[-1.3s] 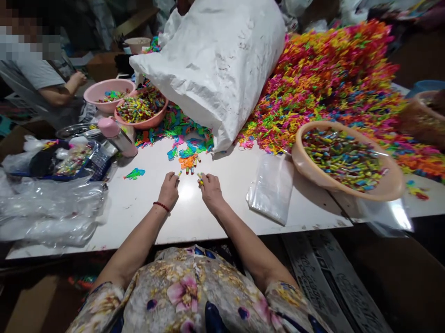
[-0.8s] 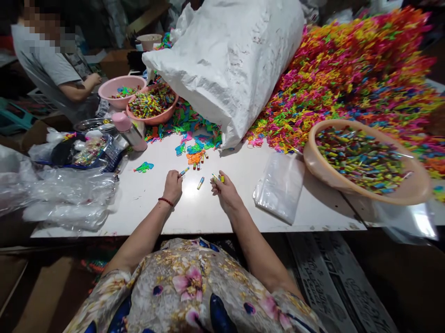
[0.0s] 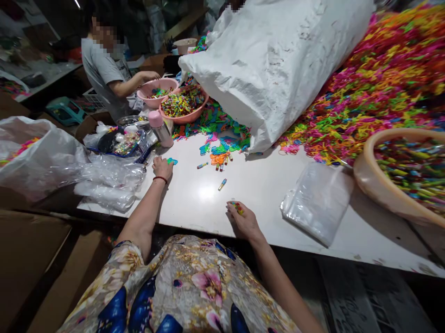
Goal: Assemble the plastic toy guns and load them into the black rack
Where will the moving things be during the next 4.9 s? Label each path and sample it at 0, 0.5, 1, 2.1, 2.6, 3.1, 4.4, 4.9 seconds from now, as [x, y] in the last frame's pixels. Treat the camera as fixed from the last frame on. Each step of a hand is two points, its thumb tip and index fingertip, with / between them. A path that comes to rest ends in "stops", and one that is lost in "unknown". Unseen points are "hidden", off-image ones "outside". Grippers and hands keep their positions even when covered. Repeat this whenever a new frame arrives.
green and blue toy gun: [170, 162] [201, 187] [214, 222] [210, 225] [251, 189] stops
orange toy gun: [219, 159] [219, 159] [219, 159] [219, 159] [219, 159] [217, 169] [220, 210] [217, 206]
handful of toy barrels: [237, 207] [237, 208] [238, 212] [236, 224] [260, 217] [248, 216] [236, 219] [230, 220]
left hand: [171, 162]/[167, 160] [202, 185]/[197, 185] [216, 214]/[214, 218] [219, 220]/[214, 224] [220, 164]/[217, 166] [218, 171]/[213, 172] [226, 202]/[219, 207] [219, 199]/[216, 206]
right hand: [228, 203]/[229, 205] [228, 206]/[224, 205] [231, 208]/[231, 209] [223, 221]/[221, 220] [249, 210]/[252, 204] [240, 212]/[238, 213] [228, 217]/[224, 212] [226, 218]/[222, 211]

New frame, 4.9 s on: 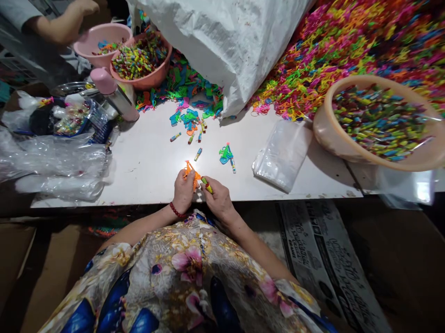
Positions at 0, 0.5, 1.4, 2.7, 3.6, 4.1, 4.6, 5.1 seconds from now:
orange toy gun: [193, 176] [219, 160] [248, 154] stops
orange and blue toy gun: hidden hidden [188, 135] [201, 179] [236, 155] stops
blue toy gun: hidden hidden hidden [188, 135] [190, 130] [187, 150] [190, 175] [192, 181]
blue and yellow toy barrel: [198, 154] [198, 154] [198, 154] [198, 154] [199, 152] [207, 162] [204, 181] [204, 186]
handful of toy barrels: [207, 186] [231, 172] [212, 182] [215, 178] hidden hidden hidden hidden
left hand: [194, 168]/[193, 176] [199, 161]/[200, 168] [189, 142]/[185, 135] [204, 167]/[199, 173] [196, 134]/[190, 131] [193, 149]/[187, 149] [200, 172]/[194, 176] [202, 178]/[195, 181]
right hand: [203, 185]/[199, 179] [228, 172]/[225, 161] [206, 179]/[204, 175] [210, 178]/[207, 172] [199, 161]/[197, 155] [207, 165]/[205, 163] [202, 183]/[201, 178] [203, 189]/[201, 184]

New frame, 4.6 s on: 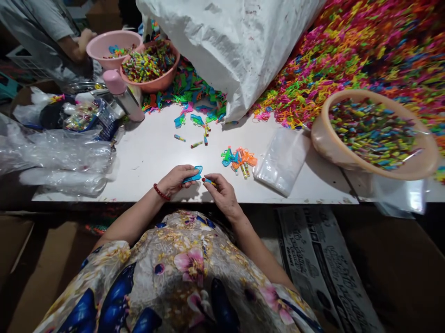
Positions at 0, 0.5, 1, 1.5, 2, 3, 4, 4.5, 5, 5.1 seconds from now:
blue toy gun: [194, 174] [195, 179] [197, 181] [200, 182] [200, 187] [198, 191] [236, 156] stops
blue and green toy gun: [180, 120] [180, 120] [180, 120] [180, 120] [180, 120] [180, 120] [180, 120] [183, 119] [189, 155] [191, 162]
blue-tipped toy barrel: [180, 138] [180, 138] [180, 138] [180, 138] [180, 138] [180, 138] [190, 145] [194, 168] [204, 169] [204, 171]
blue and yellow toy barrel: [207, 180] [206, 186] [207, 186] [210, 187] [211, 191] [207, 192] hidden hidden hidden hidden
yellow toy barrel: [197, 144] [197, 144] [197, 144] [197, 144] [197, 144] [197, 144] hidden hidden [212, 174] [211, 177]
left hand: [203, 171]/[197, 176] [205, 177]/[197, 180] [205, 178]/[198, 181] [208, 178]/[201, 182] [206, 185]/[203, 188] [207, 190]/[199, 190] [190, 149]/[191, 148] [187, 121]/[180, 118] [193, 150]/[188, 152] [193, 157]/[189, 159]
right hand: [205, 183]/[203, 177] [205, 188]/[204, 183] [207, 189]/[204, 184] [210, 190]/[207, 186] [211, 194]/[205, 190] [207, 196]/[203, 195] [196, 151]/[192, 148] [194, 171]/[190, 169] [201, 171]/[198, 167] [201, 173]/[198, 169]

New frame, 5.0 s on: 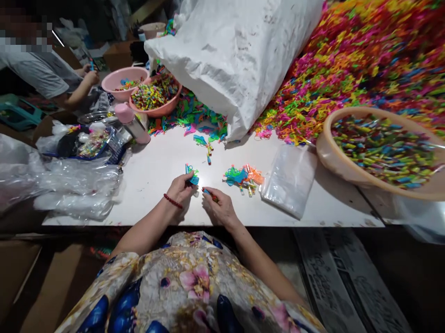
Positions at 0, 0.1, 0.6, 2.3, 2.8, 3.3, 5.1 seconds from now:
blue and green toy gun: [192, 177] [194, 184] [197, 192] hidden hidden [226, 170] [226, 170]
blue and green toy gun: [200, 141] [200, 141] [200, 141] [200, 141] [193, 158] [184, 178] [135, 244]
blue-tipped toy barrel: [207, 192] [207, 196] [205, 205] hidden hidden hidden hidden
yellow toy barrel: [216, 198] [214, 201] [214, 214] hidden hidden hidden hidden
left hand: [196, 171]/[191, 174] [196, 178]/[192, 181] [197, 179]/[195, 193] [200, 187]/[197, 189] [200, 186]/[196, 190] [181, 177]/[184, 180] [133, 241]/[131, 246]
right hand: [204, 194]/[201, 190] [204, 197]/[201, 192] [204, 206]/[202, 201] [205, 161]/[204, 165] unknown

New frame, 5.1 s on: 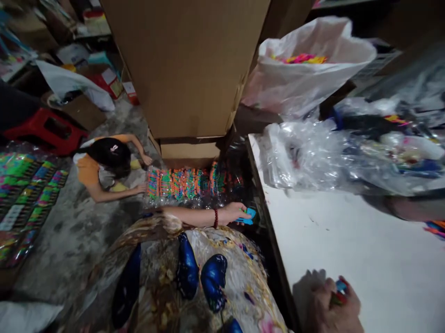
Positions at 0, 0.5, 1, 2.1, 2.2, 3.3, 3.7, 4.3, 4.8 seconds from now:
blue and green toy gun: [247, 216] [240, 216] [247, 225] [303, 277] [305, 282] outside stops
pink toy gun: outside outside outside outside outside outside outside outside [403, 322]
left hand: [254, 218]/[246, 214] [245, 216]/[239, 214] [251, 225]/[247, 222] [338, 301]/[317, 280] [342, 308]/[319, 285] [382, 279]/[368, 274] outside outside outside

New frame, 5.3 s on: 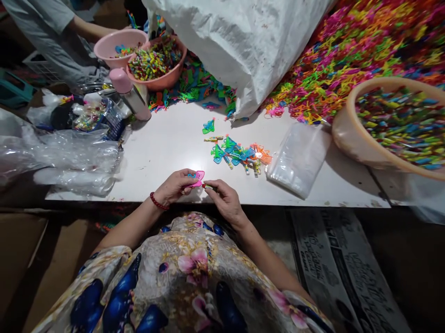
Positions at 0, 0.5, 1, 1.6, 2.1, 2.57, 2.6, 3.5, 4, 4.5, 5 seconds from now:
pink toy gun: [197, 179] [201, 189] [206, 184] [208, 187] [210, 196] [211, 190] [211, 190] [210, 188] [249, 151] stops
green toy gun with blue grip: [209, 127] [209, 127] [209, 127] [209, 127] [209, 127] [209, 127] [209, 127] [209, 127] [210, 126] [198, 144] [185, 166]
green-yellow toy barrel: [207, 186] [211, 194] [217, 191] [218, 193] [219, 191] [221, 195] [221, 195] [218, 193] hidden hidden hidden
left hand: [201, 179]/[198, 176] [203, 191]/[202, 190] [210, 185]/[206, 184] [210, 188]/[209, 187] [214, 197]/[212, 197] [214, 191]/[211, 191] [214, 191]/[211, 191] [217, 186]/[211, 188] [211, 127]/[209, 121] unknown
right hand: [206, 189]/[203, 184] [209, 196]/[204, 191] [216, 194]/[216, 189] [217, 195]/[216, 192] [219, 192]/[217, 190] [220, 197]/[217, 194] [220, 197]/[217, 194] [218, 192]/[216, 191] [229, 178]/[228, 170] [212, 158]/[208, 151] [206, 135]/[208, 134]

